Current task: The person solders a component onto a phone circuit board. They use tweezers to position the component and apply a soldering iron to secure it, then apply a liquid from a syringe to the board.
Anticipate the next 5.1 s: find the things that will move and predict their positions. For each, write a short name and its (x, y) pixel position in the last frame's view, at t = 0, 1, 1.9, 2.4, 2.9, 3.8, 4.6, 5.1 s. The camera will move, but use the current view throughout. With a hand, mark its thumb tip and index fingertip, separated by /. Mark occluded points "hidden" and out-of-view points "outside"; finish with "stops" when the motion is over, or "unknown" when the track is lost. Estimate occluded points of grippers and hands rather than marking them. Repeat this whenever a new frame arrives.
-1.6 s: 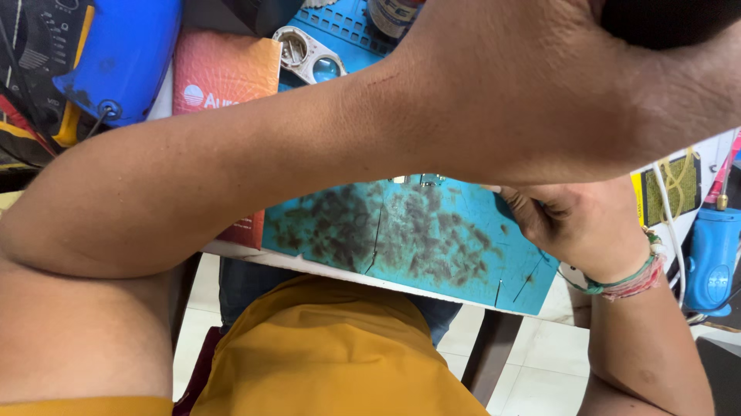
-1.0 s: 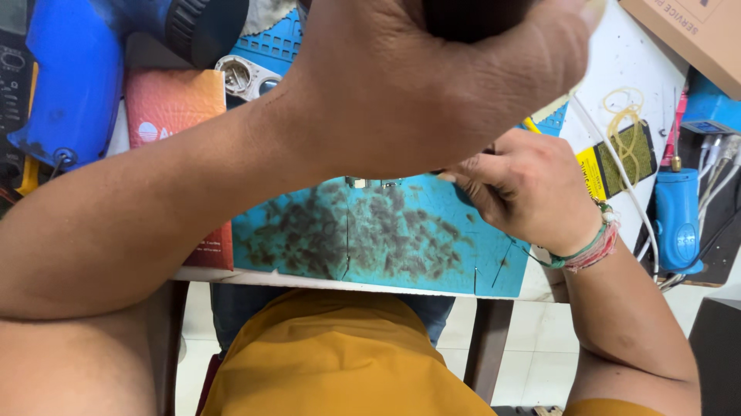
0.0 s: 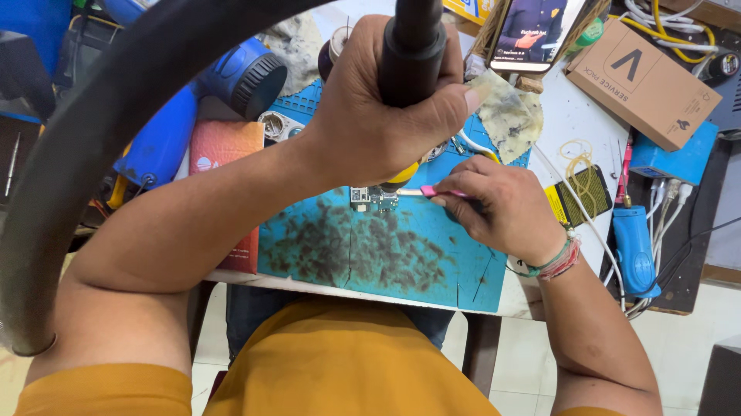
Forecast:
black hot air gun with hose: (410, 72) (416, 73) (419, 75) (419, 73) (424, 73) (428, 75) (426, 75) (420, 67)
pink-handled scalpel: (442, 192) (441, 192) (435, 192) (436, 191) (468, 176) stops
right hand: (440, 204)/(436, 193) (441, 203)/(432, 191) (438, 203)/(426, 191) (436, 204)/(428, 191) (466, 186)/(467, 173) stops

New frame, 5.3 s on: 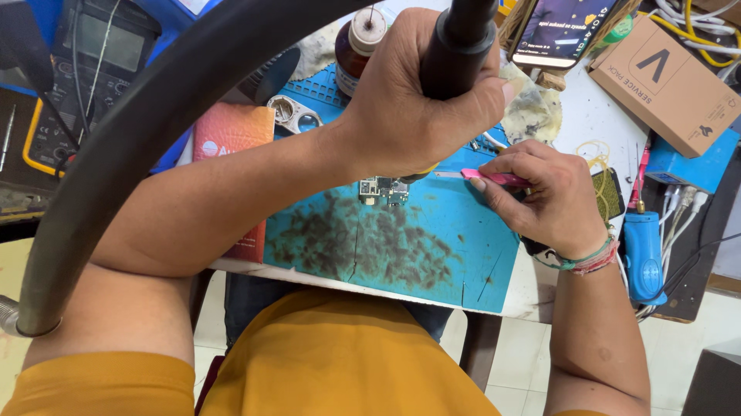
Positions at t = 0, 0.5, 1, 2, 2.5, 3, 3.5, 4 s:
black hot air gun with hose: (453, 62) (463, 75) (467, 80) (101, 72) outside (12, 75) stops
left hand: (505, 92)/(463, 113) (511, 107)/(469, 126) (503, 110)/(476, 114) outside outside outside/(77, 161) (102, 168)/(49, 149) (318, 224)/(311, 193)
right hand: (484, 187)/(484, 173) (486, 187)/(486, 172) (484, 187)/(484, 170) (480, 185)/(484, 173) (474, 182)/(482, 172) (474, 185)/(481, 174) (477, 179)/(475, 159) (479, 179)/(475, 159)

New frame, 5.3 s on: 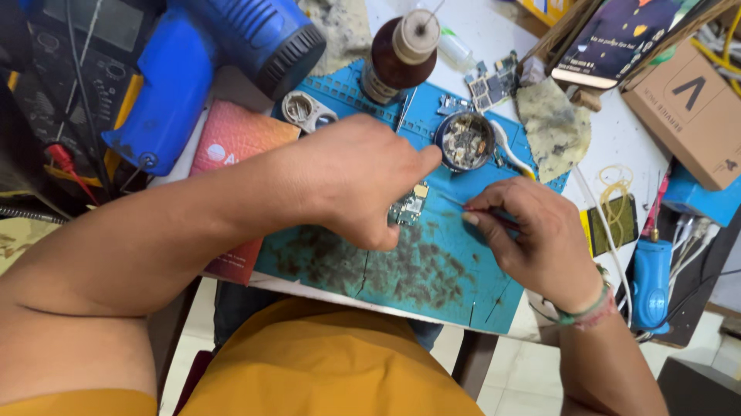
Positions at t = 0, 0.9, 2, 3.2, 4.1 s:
pink-handled scalpel: (486, 216) (457, 217) (460, 219) (456, 214) (457, 213)
right hand: (470, 220)/(477, 210) (460, 231)/(450, 218) (463, 234)/(455, 224) (465, 226)/(451, 213) (460, 224)/(452, 211)

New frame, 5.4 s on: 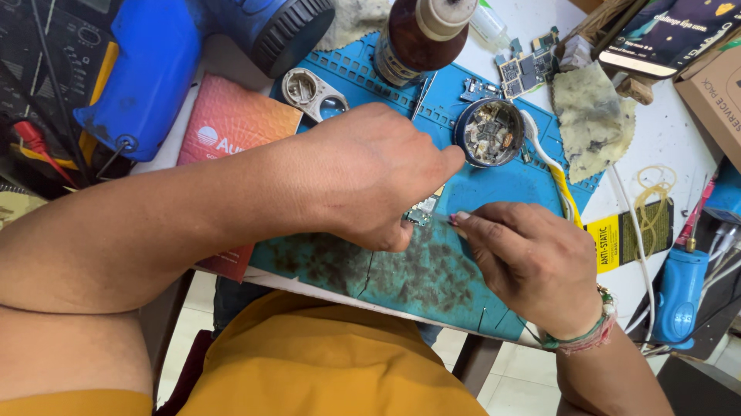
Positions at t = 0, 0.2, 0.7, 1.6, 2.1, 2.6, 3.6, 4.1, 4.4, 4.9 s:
pink-handled scalpel: (465, 222) (465, 222) (470, 221) (510, 210) (513, 212) (520, 216) (526, 231) stops
phone circuit board: (423, 209) (421, 209) (422, 210) (419, 216) (422, 213) (421, 212) (430, 186) (431, 187) (417, 185) (417, 185)
left hand: (398, 233)/(426, 173) (397, 233)/(425, 173) (397, 233)/(426, 174) (390, 239)/(431, 183) (390, 230)/(428, 183) (405, 200)/(435, 159) (400, 167)/(412, 135) (407, 172)/(415, 141) (423, 173)/(433, 143) (487, 244)/(496, 218)
right hand: (470, 238)/(456, 220) (472, 238)/(457, 221) (474, 232)/(467, 220) (503, 216)/(512, 208) (508, 212)/(517, 207) (518, 205)/(535, 212) (444, 258)/(444, 239) (448, 252)/(449, 235) (445, 254)/(452, 241) (456, 247)/(470, 241)

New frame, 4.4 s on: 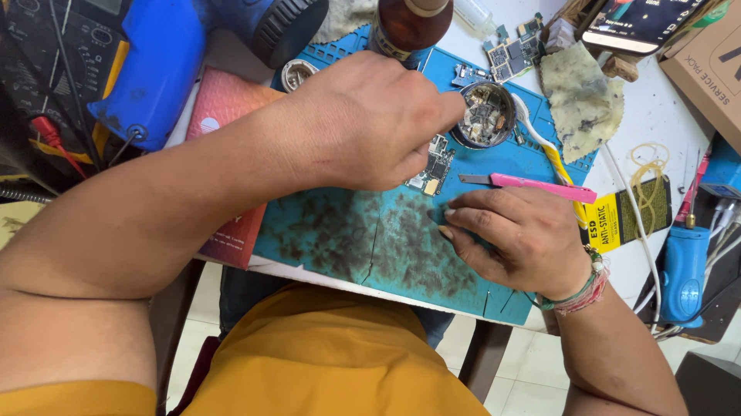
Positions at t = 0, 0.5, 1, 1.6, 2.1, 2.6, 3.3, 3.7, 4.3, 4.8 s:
small round purple container: hidden hidden hidden hidden hidden hidden (375, 198) (375, 225) (333, 267) (312, 202)
left hand: (422, 152)/(429, 122) (486, 208)/(492, 180) (549, 370)/(564, 352) outside outside (357, 271)/(355, 255) (354, 194)/(373, 161) (363, 233)/(360, 202) (358, 275)/(363, 261) (333, 195)/(323, 172)
right hand: (449, 232)/(454, 217) (459, 226)/(473, 218) (482, 226)/(486, 202) outside unknown

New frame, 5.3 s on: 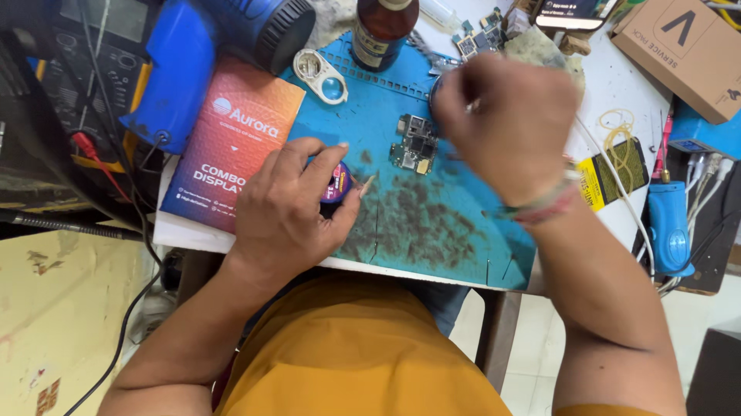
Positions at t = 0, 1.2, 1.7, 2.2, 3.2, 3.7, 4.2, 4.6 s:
metal tweezers: (431, 55) (560, 122) (548, 116) (520, 127) (517, 122) (518, 117) (517, 121) (531, 111)
left hand: (353, 191)/(342, 149) (448, 178)/(451, 122) (439, 156)/(443, 109) (439, 166)/(441, 124) (436, 167)/(438, 130) (435, 165)/(437, 130) stops
right hand: (451, 81)/(462, 97) (533, 119)/(536, 108) (524, 115)/(533, 105) (490, 115)/(501, 120) (493, 107)/(501, 116) (493, 105)/(498, 112) (493, 106)/(497, 109) (512, 100)/(513, 104)

